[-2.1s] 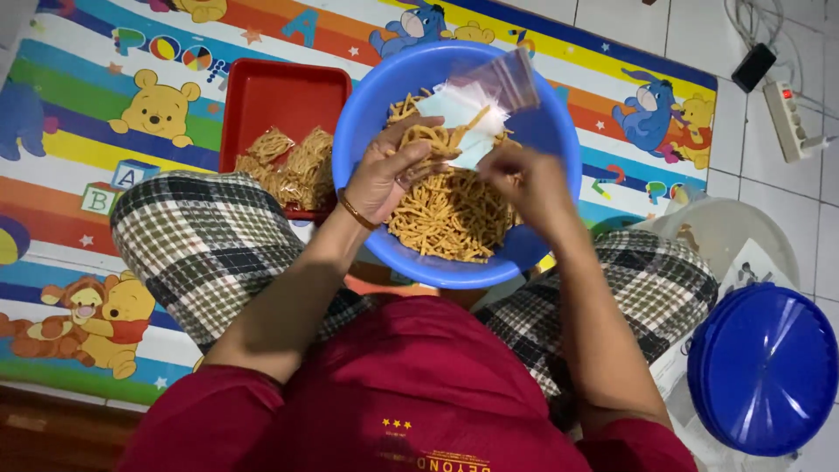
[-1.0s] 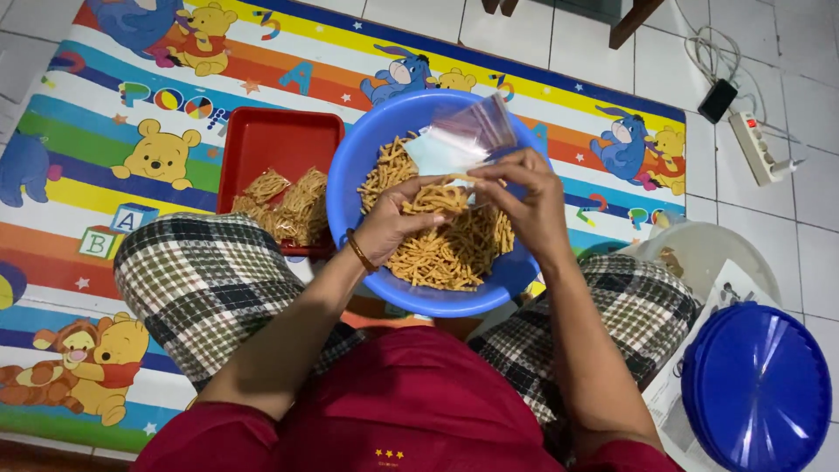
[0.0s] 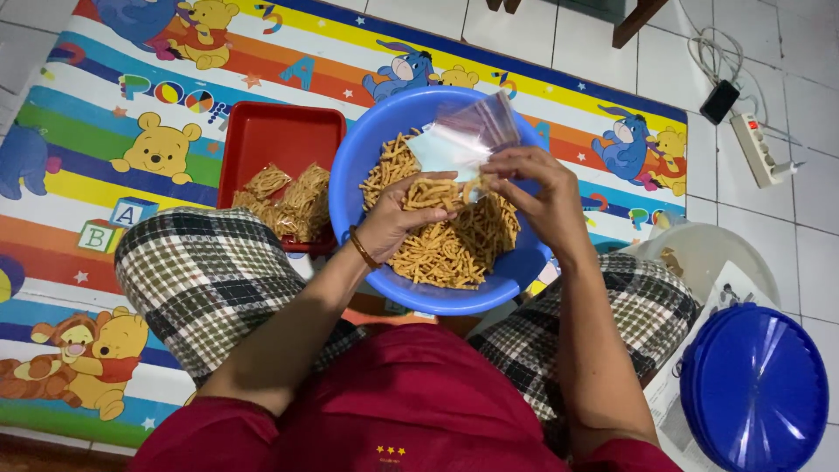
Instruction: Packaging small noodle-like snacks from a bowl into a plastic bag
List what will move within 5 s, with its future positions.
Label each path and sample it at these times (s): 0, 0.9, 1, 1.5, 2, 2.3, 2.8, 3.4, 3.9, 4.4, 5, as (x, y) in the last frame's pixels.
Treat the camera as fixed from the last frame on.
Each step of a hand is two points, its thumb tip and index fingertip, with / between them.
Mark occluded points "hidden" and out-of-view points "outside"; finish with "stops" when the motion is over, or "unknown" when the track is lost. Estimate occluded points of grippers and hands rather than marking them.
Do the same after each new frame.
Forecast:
small clear plastic bag of snack sticks: (437, 194) (431, 196) (426, 194) (401, 160) (406, 162) (407, 161) (411, 171) (436, 194) (423, 196) (400, 166) (419, 181)
left hand: (441, 215)/(447, 177) (446, 218)/(448, 176) (445, 214)/(445, 174) (411, 173)/(409, 132) (417, 185)/(412, 146) (421, 183)/(411, 145) (423, 193)/(417, 155) (437, 196)/(445, 169) (434, 190)/(441, 169) (408, 164)/(411, 142) (431, 194)/(430, 155)
right hand: (487, 182)/(485, 165) (457, 190)/(462, 178) (457, 188)/(455, 181) (430, 244)/(429, 238) (448, 232)/(446, 226) (413, 251)/(416, 236) (496, 185)/(496, 175) (473, 176)/(485, 166) (449, 184)/(457, 153) (418, 238)/(409, 237) (525, 163)/(536, 154)

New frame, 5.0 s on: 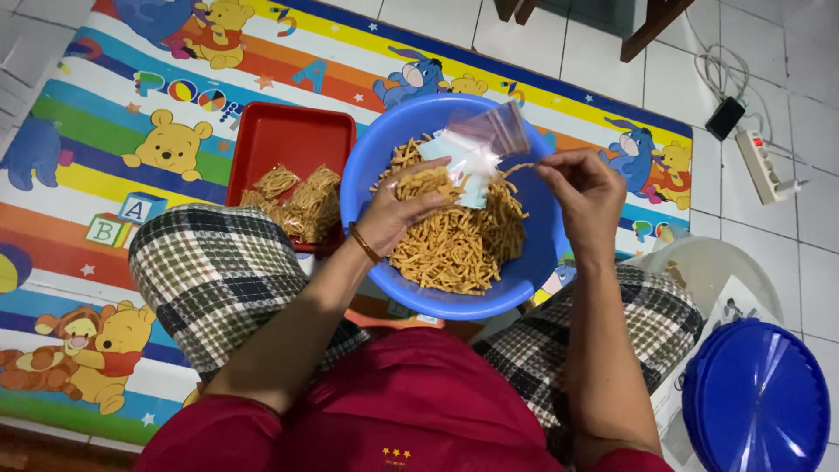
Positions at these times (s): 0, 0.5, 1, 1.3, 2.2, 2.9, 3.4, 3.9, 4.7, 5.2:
small clear plastic bag of snack sticks: (430, 185) (444, 199) (443, 199) (443, 199) (418, 171) (430, 188) (448, 198) (449, 202) (447, 204) (442, 200)
curved yellow snack stick: (518, 168) (485, 173) hidden hidden hidden hidden hidden hidden hidden hidden
left hand: (441, 199)/(442, 160) (458, 224)/(462, 175) (454, 221)/(462, 175) (456, 214)/(462, 176) (412, 161)/(418, 139) (401, 157)/(446, 158) (457, 223)/(464, 169) (455, 226)/(463, 188) (457, 223)/(462, 186) (457, 222)/(459, 181)
right hand: (536, 170)/(547, 163) (495, 178)/(507, 168) (503, 176)/(510, 166) (495, 180)/(508, 170) (478, 195)/(477, 185) (519, 190)/(518, 186) (503, 179)/(502, 172) (494, 184)/(500, 177) (471, 184)/(475, 172) (473, 193)/(478, 183)

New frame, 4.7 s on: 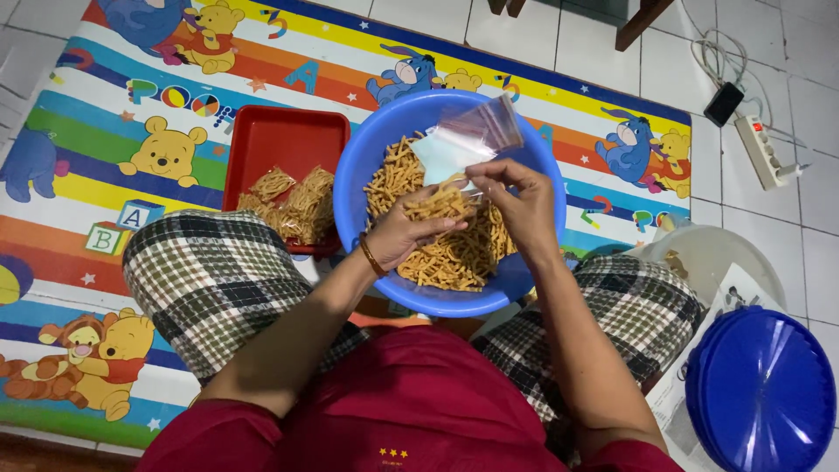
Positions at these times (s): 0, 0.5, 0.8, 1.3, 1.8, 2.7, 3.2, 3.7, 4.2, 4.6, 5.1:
small clear plastic bag of snack sticks: (440, 203) (436, 199) (449, 195) (445, 197) (439, 193) (440, 195) (414, 168) (419, 180) (433, 194) (440, 202) (436, 195)
yellow snack stick: hidden hidden hidden hidden hidden hidden hidden hidden (505, 176) (462, 188) hidden
left hand: (452, 222)/(456, 184) (451, 221)/(453, 179) (398, 162)/(453, 167) (428, 188)/(444, 173) (447, 209)/(446, 171) (451, 205)/(452, 174) (422, 170)/(421, 145) (434, 187)/(434, 149) (445, 206)/(445, 165) (452, 217)/(454, 181) (449, 211)/(452, 175)
right hand: (464, 183)/(467, 170) (466, 191)/(470, 181) (480, 186)/(488, 179) (478, 183)/(480, 191) (477, 188)/(482, 179) (467, 184)/(485, 160) (465, 215)/(465, 212) (453, 238)/(448, 230) (528, 166)/(535, 154) (482, 183)/(491, 180) (454, 182)/(464, 175)

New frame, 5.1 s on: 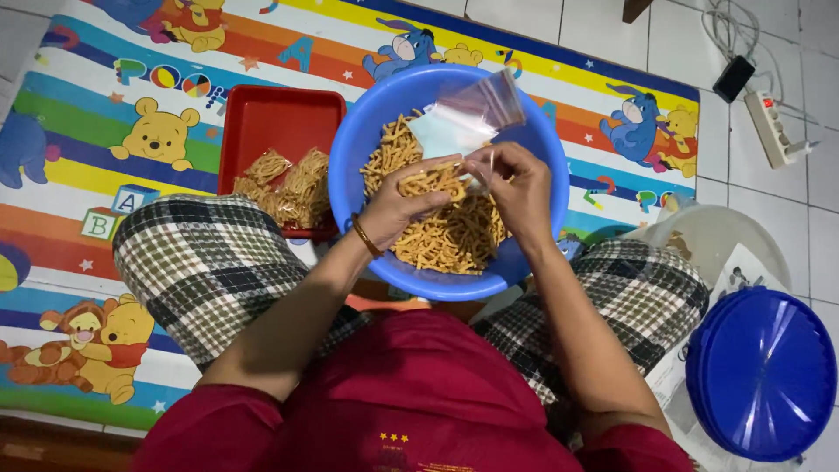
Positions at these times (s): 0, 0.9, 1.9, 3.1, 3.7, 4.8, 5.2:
small clear plastic bag of snack sticks: (434, 182) (424, 172) (418, 165) (425, 168) (443, 185) (444, 178) (432, 163)
left hand: (447, 198)/(450, 161) (442, 185)/(441, 137) (430, 175)/(427, 139) (432, 190)/(424, 153) (452, 211)/(449, 169) (443, 190)/(442, 160) (424, 176)/(429, 149)
right hand: (452, 168)/(463, 161) (552, 147)/(557, 132) (497, 154)/(489, 141) (504, 179)/(507, 167) (488, 161)/(500, 150) (521, 153)/(476, 164) (532, 139)/(492, 141)

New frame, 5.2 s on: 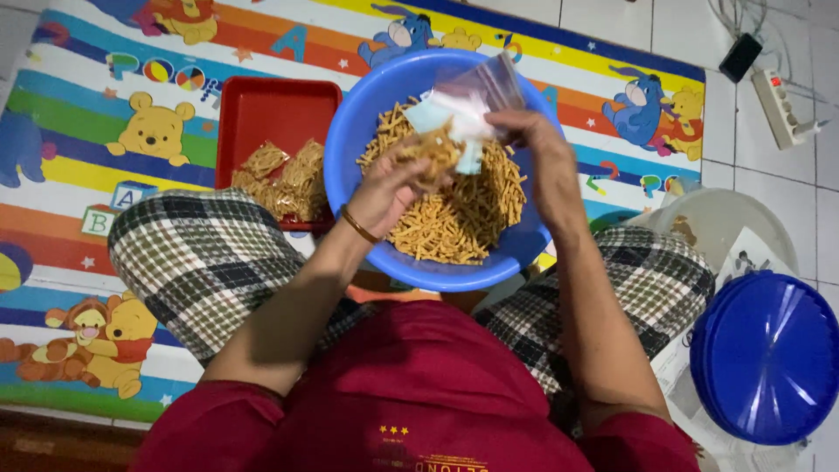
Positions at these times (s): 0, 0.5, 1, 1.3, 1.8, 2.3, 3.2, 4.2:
small clear plastic bag of snack sticks: (430, 152) (421, 136) (433, 156) (451, 168) (456, 172) (449, 175) (453, 194) (424, 164)
yellow snack stick: hidden hidden (517, 153) (527, 144) (493, 169) hidden hidden hidden
left hand: (422, 165)/(427, 137) (421, 154)/(414, 121) (438, 184)/(430, 137) (446, 193)/(444, 146) (452, 199)/(452, 154) (448, 195)/(452, 142) (450, 206)/(459, 180) (434, 165)/(429, 137)
right hand: (533, 126)/(491, 128) (427, 229)/(422, 223) (535, 151)/(538, 140) (539, 137)/(545, 122) (510, 155)/(517, 142) (520, 137)/(485, 159) (481, 182)/(479, 169) (504, 174)/(501, 167)

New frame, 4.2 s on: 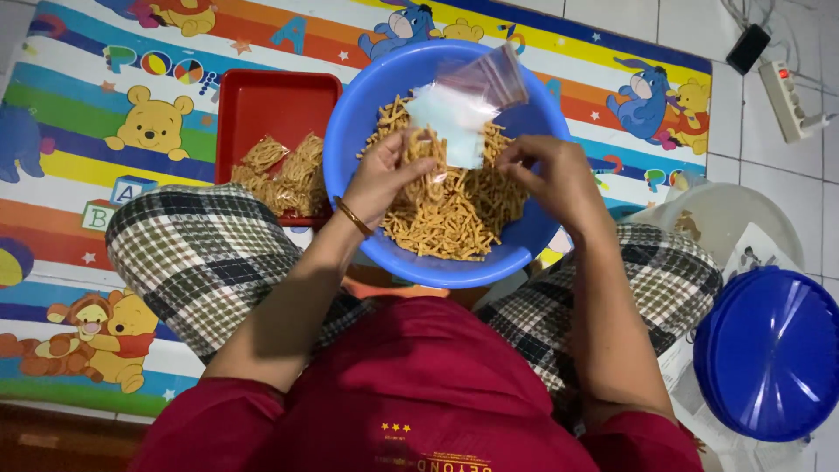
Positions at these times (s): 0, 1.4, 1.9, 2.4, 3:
small clear plastic bag of snack sticks: (423, 165) (413, 168) (414, 153) (424, 181) (444, 200)
left hand: (434, 167)/(428, 138) (419, 173)/(438, 145) (422, 154)/(425, 128) (417, 151)/(441, 148) (453, 226)/(462, 192)
right hand: (504, 175)/(502, 168) (449, 195)/(449, 203) (463, 215)/(461, 197) (494, 187)/(477, 151) (517, 129)/(528, 115)

